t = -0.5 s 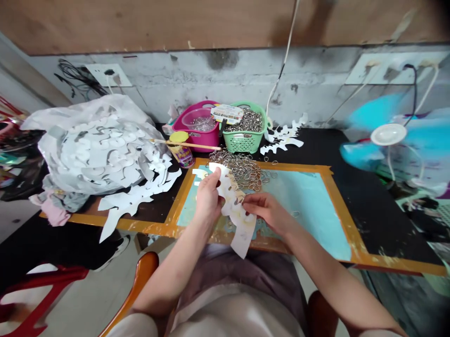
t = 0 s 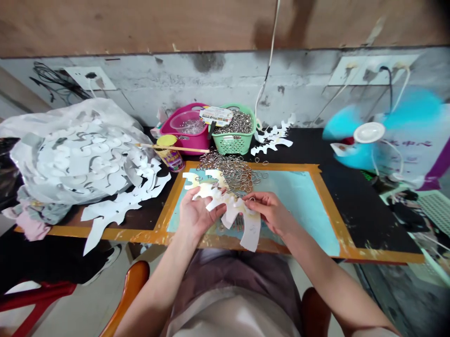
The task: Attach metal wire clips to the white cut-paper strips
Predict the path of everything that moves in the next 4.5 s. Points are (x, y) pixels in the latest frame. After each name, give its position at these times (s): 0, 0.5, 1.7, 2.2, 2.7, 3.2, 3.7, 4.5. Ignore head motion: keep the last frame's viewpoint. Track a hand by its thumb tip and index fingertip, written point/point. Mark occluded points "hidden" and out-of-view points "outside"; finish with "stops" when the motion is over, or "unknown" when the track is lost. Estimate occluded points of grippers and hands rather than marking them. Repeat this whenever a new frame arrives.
white notched paper strip with wire clips: (231, 203) (247, 202) (242, 222) (238, 227) (238, 226) (239, 216) (243, 224) (234, 227)
left hand: (203, 190)/(217, 187) (203, 203)/(204, 213) (225, 213)/(244, 215) (245, 221)/(250, 225) unknown
right hand: (244, 202)/(241, 202) (259, 195)/(254, 196) (259, 222)/(259, 234) (257, 232)/(254, 243) (258, 229)/(255, 241) (250, 228)/(256, 237) (254, 233)/(259, 243) (238, 234)/(244, 238)

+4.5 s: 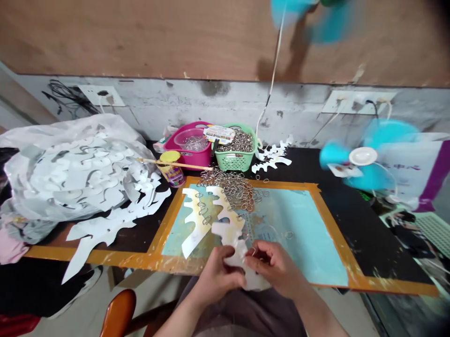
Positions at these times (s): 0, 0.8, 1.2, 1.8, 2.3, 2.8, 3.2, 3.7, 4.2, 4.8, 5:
white notched paper strip with wire clips: (238, 251) (305, 215) stops
white notched paper strip with wire clips: (227, 212) (229, 210) (230, 222) (229, 223) (230, 229) (235, 235) (238, 238) (244, 245) (247, 243) stops
left hand: (252, 279)/(239, 264) (238, 232)/(235, 234) (238, 235)/(242, 240) (241, 234)/(234, 234) (244, 243)/(235, 240) (247, 249)/(242, 246) (252, 254)/(248, 249) (259, 248)/(267, 235) (262, 250)/(267, 255) (262, 251)/(271, 257) (261, 251)/(271, 256)
right hand: (244, 259)/(249, 264) (264, 221)/(263, 214) (247, 246)/(252, 228) (245, 242)/(248, 228) (245, 237)/(244, 234) (253, 244)/(251, 240) (258, 241)/(256, 243) (266, 246)/(262, 250) (272, 253)/(266, 253) (276, 259)/(271, 261) (283, 255)/(269, 248)

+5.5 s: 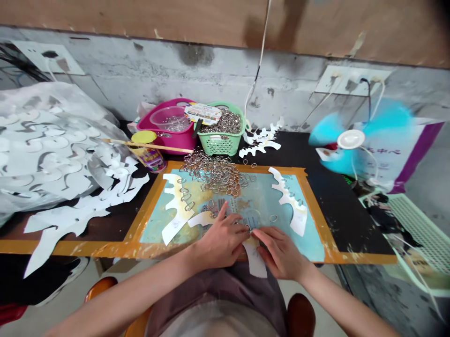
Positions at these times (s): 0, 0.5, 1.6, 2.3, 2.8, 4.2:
white notched paper strip with wire clips: (229, 229) (230, 231) (231, 232) (230, 232) (231, 232) (224, 244)
left hand: (242, 245)/(253, 239) (248, 232)/(246, 235) (239, 241)/(246, 236) (239, 239)/(249, 237) (239, 256)/(247, 245) (234, 238)/(227, 246)
right hand: (263, 248)/(253, 232) (257, 249)/(250, 235) (256, 254)/(243, 239) (257, 253)/(248, 246) (256, 237)/(254, 240) (234, 246)/(234, 251)

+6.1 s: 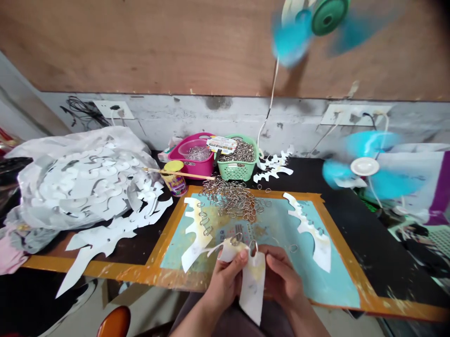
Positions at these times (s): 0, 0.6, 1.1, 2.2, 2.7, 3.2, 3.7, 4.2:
white notched paper strip with wire clips: (238, 253) (239, 256) (249, 252) (249, 256) (263, 270) stops
left hand: (247, 253)/(246, 254) (254, 262)/(250, 267) (248, 258)/(249, 256) (259, 314)/(245, 266) (259, 262)/(263, 252) (262, 262)/(264, 267) (262, 262)/(267, 264) (262, 265)/(266, 265)
right hand: (265, 259)/(258, 268) (258, 256)/(254, 259) (261, 254)/(263, 263) (262, 252)/(259, 260) (266, 258)/(263, 264) (275, 265)/(262, 262) (278, 272)/(266, 269) (281, 272)/(267, 257)

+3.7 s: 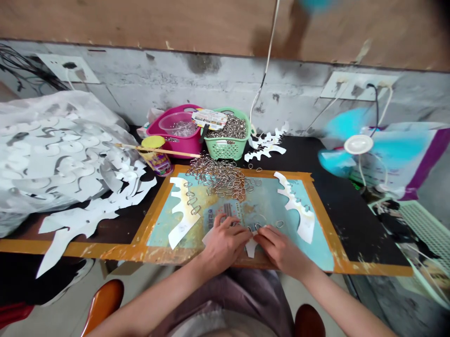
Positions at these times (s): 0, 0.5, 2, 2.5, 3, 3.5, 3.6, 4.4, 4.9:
left hand: (248, 237)/(252, 239) (248, 240)/(252, 239) (248, 232)/(261, 228) (239, 238)/(246, 240) (242, 239)/(254, 234) (237, 239)/(246, 240) (236, 245)/(247, 240) (246, 240)/(250, 228) (247, 240)/(240, 239)
right hand: (262, 245)/(252, 243) (265, 246)/(252, 233) (259, 252)/(245, 243) (257, 249)/(252, 252) (256, 251)/(243, 242) (256, 249)/(251, 250) (255, 250)/(250, 251) (253, 241)/(252, 239) (256, 234)/(252, 236)

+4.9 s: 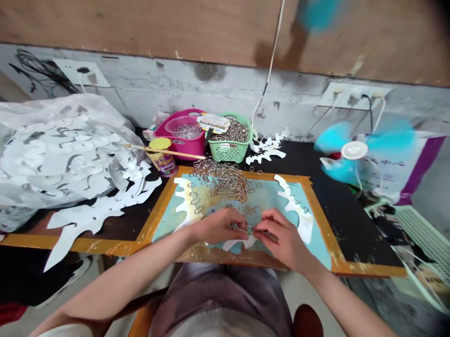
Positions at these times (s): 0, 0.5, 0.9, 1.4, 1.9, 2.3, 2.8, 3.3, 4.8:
white notched paper strip with wire clips: (248, 241) (251, 248) (255, 244) (242, 228) (239, 230) (235, 232) (239, 234) (237, 235) (232, 222)
left hand: (249, 237)/(243, 237) (251, 245)/(240, 242) (248, 231)/(246, 227) (245, 222)/(238, 241) (251, 244)/(235, 259) (250, 247)/(234, 257) (237, 231)/(231, 249) unknown
right hand: (258, 232)/(255, 234) (251, 242)/(258, 245) (264, 232)/(262, 237) (251, 227)/(255, 237) (251, 234)/(247, 235) (245, 231)/(250, 240) (245, 233)/(251, 244) (245, 247)/(247, 250) (241, 222)/(237, 226)

